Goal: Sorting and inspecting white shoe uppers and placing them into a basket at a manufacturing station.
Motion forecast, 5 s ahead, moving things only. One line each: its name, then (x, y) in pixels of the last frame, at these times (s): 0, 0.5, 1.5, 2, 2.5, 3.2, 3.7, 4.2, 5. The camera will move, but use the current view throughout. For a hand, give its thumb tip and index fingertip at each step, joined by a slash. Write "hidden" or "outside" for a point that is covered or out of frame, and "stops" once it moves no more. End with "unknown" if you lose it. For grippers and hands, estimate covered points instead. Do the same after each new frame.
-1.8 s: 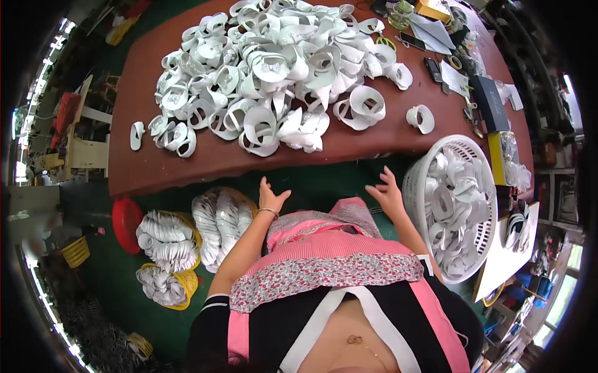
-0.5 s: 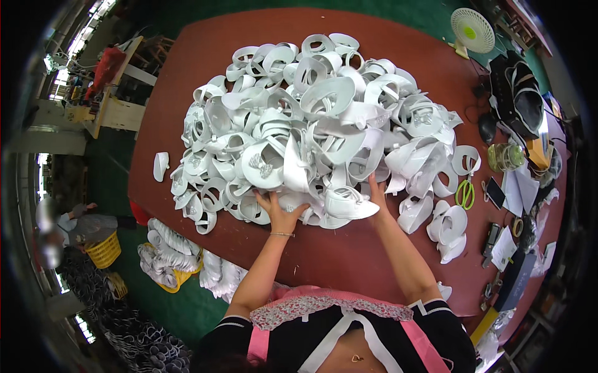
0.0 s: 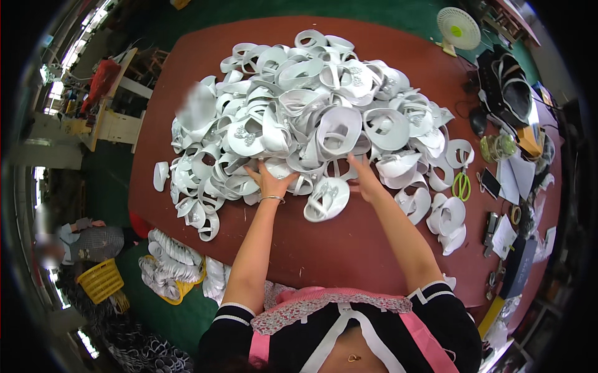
green-handled scissors: (462, 182) (462, 182) (449, 186) (469, 258) stops
black smartphone: (491, 183) (491, 183) (491, 183) (491, 183) (491, 183) (491, 183) (499, 187) (515, 272) (518, 283)
white shoe upper: (449, 282) (449, 282) (449, 282) (443, 275) (424, 228) stops
left hand: (296, 175)/(255, 157) (337, 259)/(309, 222) (329, 256)/(335, 232) (326, 265)/(332, 242) (303, 268)/(285, 249) (344, 256)/(317, 224) (337, 257)/(314, 225) (348, 257)/(320, 226) (311, 270)/(311, 251)
right hand: (351, 157)/(362, 159) (427, 239)/(452, 244) (446, 207)/(454, 204) (426, 268)/(434, 269) (402, 255)/(411, 247) (467, 215)/(463, 214) (489, 183)/(486, 186) (513, 284)/(514, 283) (385, 184)/(387, 180)

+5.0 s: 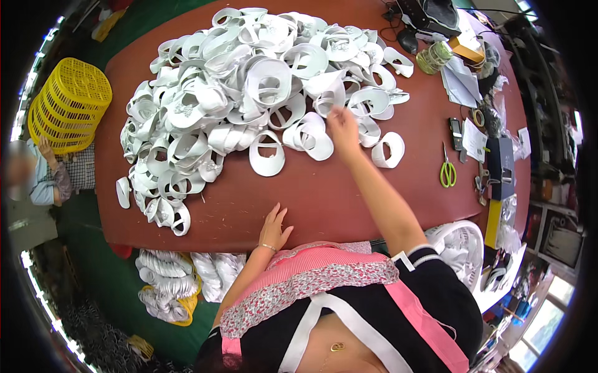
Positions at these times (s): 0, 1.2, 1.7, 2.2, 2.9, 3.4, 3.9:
white shoe upper: hidden hidden (250, 117) (244, 166) (228, 213) (223, 209) (212, 215)
white shoe upper: (267, 153) (267, 153) (267, 153) (267, 153) (267, 153) (267, 153) (246, 187)
left hand: (292, 228)/(284, 210) (253, 247)/(249, 236) (266, 266)/(259, 257) (269, 257)/(262, 249) (244, 236)/(229, 236) (237, 231)/(223, 230) (247, 237)/(230, 228)
right hand: (330, 116)/(331, 113) (277, 125)/(281, 111) (255, 128)/(260, 126) (249, 166)/(253, 166) (238, 203)/(244, 203) (243, 206)/(241, 201) (266, 183)/(259, 176)

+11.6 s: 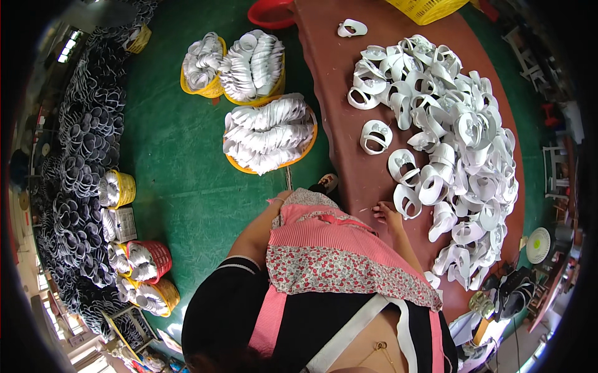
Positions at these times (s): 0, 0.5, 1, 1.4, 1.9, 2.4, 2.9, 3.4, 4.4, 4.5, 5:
right hand: (382, 204)/(379, 203) (416, 194)/(409, 190) (390, 200)/(395, 195) (392, 203)/(397, 200) (393, 204)/(397, 201) (393, 205)/(396, 202) (391, 205)/(396, 201) (393, 204)/(398, 200) (392, 204)/(395, 201) stops

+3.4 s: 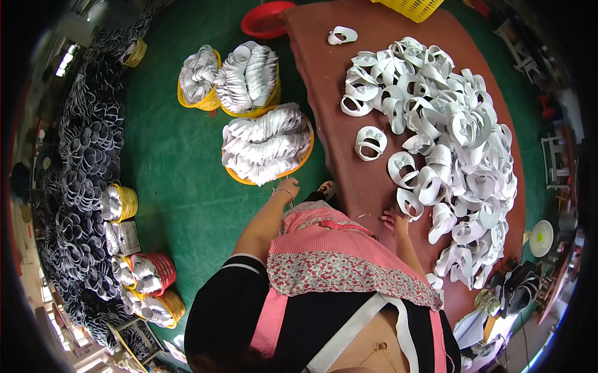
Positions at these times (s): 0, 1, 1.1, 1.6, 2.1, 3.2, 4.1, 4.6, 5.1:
white shoe upper: (370, 143) (370, 143) (370, 143) (370, 143) (370, 143) (370, 143) (385, 149) (399, 148) (399, 148)
left hand: (300, 189)/(298, 184) (302, 205)/(301, 200) (301, 204)/(300, 199) (299, 204)/(298, 200) (295, 204)/(295, 199) (293, 197)/(294, 194) (373, 161)/(384, 131) (376, 159)/(396, 136) (353, 181)/(371, 165)
right hand: (392, 209)/(396, 205) (391, 209)/(394, 206) (391, 209)/(393, 207) (390, 209)/(392, 206) (412, 203)/(413, 197) (436, 205)/(426, 200) (372, 258)/(373, 255) (398, 282)/(390, 279) (424, 286)/(426, 279)

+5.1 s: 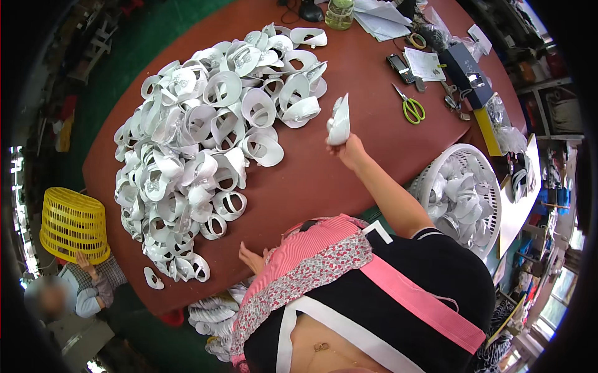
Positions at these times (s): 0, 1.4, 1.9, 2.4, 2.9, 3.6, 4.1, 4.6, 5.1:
white shoe upper: (338, 121) (273, 208) (245, 221) (233, 227) (234, 221) (252, 212) (244, 192) (281, 192) (281, 192)
left hand: (262, 248)/(241, 239) (292, 234)/(273, 224) (222, 239)/(231, 234) (221, 244)/(228, 240) (219, 245)/(228, 246) (247, 235)/(248, 236) (265, 223)/(259, 222) (289, 224)/(286, 213) (282, 234)/(282, 235)
right hand: (342, 131)/(332, 129) (299, 205)/(292, 208) (271, 232)/(269, 229) (240, 239)/(232, 238) (247, 205)/(250, 207) (258, 214)/(257, 202) (268, 194)/(280, 196) (344, 219)/(347, 214) (328, 206)/(335, 210)

